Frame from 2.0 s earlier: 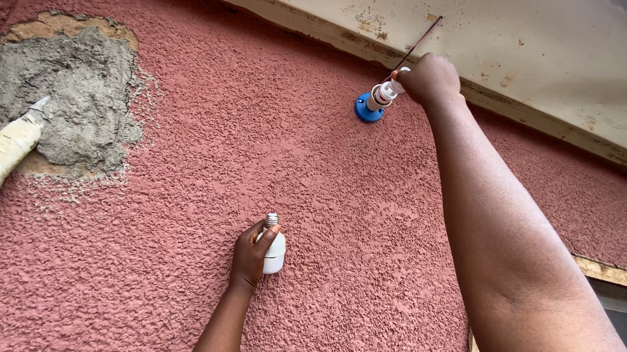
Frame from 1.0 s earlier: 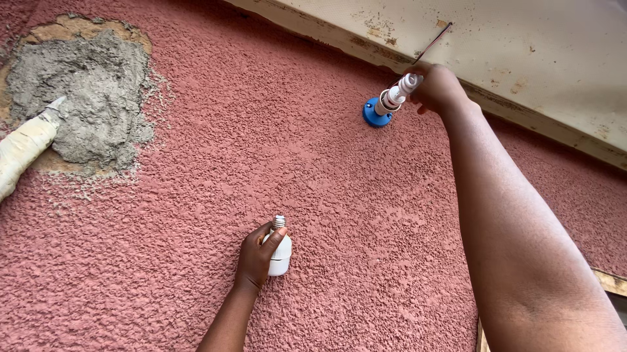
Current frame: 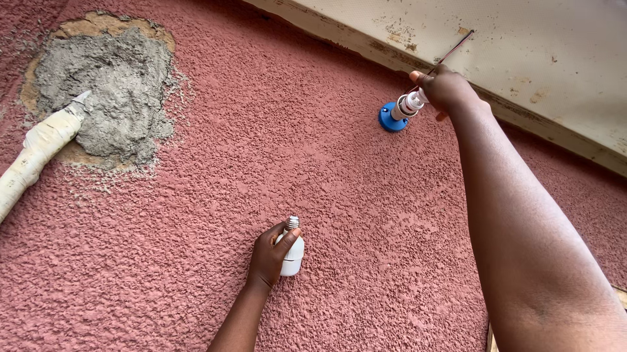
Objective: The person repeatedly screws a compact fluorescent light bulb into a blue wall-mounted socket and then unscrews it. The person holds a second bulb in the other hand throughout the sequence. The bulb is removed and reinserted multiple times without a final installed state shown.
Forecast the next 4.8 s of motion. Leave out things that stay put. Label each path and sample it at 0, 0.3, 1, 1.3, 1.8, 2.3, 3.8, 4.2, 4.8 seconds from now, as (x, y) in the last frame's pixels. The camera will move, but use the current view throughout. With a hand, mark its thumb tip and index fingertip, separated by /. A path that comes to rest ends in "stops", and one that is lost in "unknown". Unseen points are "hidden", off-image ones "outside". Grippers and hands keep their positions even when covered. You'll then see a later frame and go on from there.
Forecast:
white spiral fluorescent bulb: (417, 99) (417, 99) (423, 96) (421, 95) (420, 99) (421, 94) outside outside outside
white rounded LED bulb: (292, 251) (291, 250) (292, 251) (294, 251) (293, 250) (293, 250) outside outside outside
left hand: (298, 230)/(298, 225) (297, 228)/(297, 222) (298, 230)/(299, 226) (300, 230)/(299, 225) (299, 230)/(299, 224) (299, 230)/(298, 224) outside outside unknown
right hand: (416, 79)/(440, 75) (419, 82)/(424, 92) (424, 76)/(434, 96) (428, 90)/(417, 81) (417, 89)/(428, 92) (429, 94)/(416, 81) outside outside outside

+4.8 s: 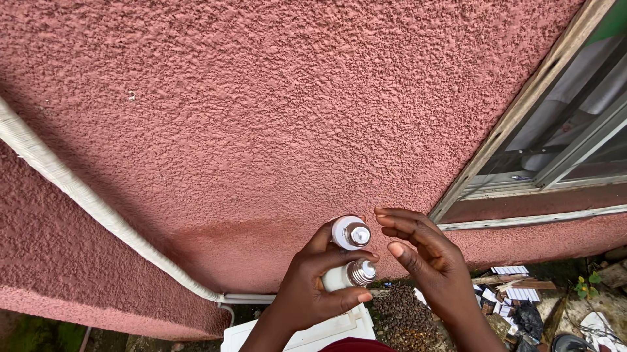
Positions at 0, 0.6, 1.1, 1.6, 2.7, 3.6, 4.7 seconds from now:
white spiral fluorescent bulb: (349, 234) (346, 262) (334, 274) (337, 272) (358, 280) (358, 277) (359, 290)
white rounded LED bulb: (343, 277) (346, 313) (334, 327) (337, 322) (348, 321) (345, 318) (348, 332)
left hand: (371, 299)/(372, 257) (372, 332)/(363, 290) (356, 347)/(342, 307) (358, 339)/(349, 296) (376, 350)/(379, 304) (372, 341)/(377, 300) outside/(378, 318)
right hand: (389, 247)/(381, 220) (377, 302)/(372, 277) (375, 316)/(375, 293) (380, 306)/(382, 281) (389, 290)/(389, 276) (391, 276)/(382, 262) (396, 275)/(386, 274)

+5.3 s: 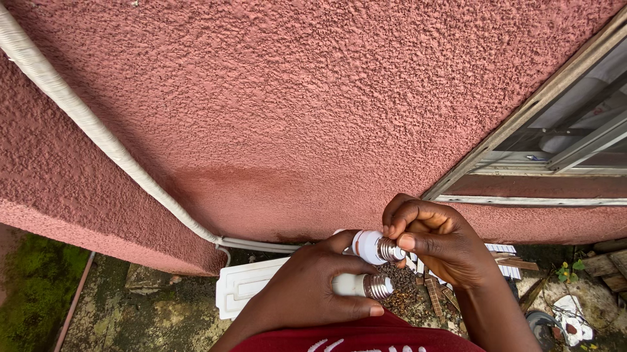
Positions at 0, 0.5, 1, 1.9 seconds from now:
white spiral fluorescent bulb: (365, 245) (360, 241) (362, 226) (376, 183)
white rounded LED bulb: (350, 286) (345, 279) (351, 263) (349, 234)
left hand: (377, 317)/(382, 276) (372, 308)/(376, 267) (376, 291)/(373, 257) (336, 211)/(381, 202)
right hand: (402, 239)/(397, 235) (396, 233)/(384, 229) (395, 215)/(390, 211) (394, 214)/(390, 180)

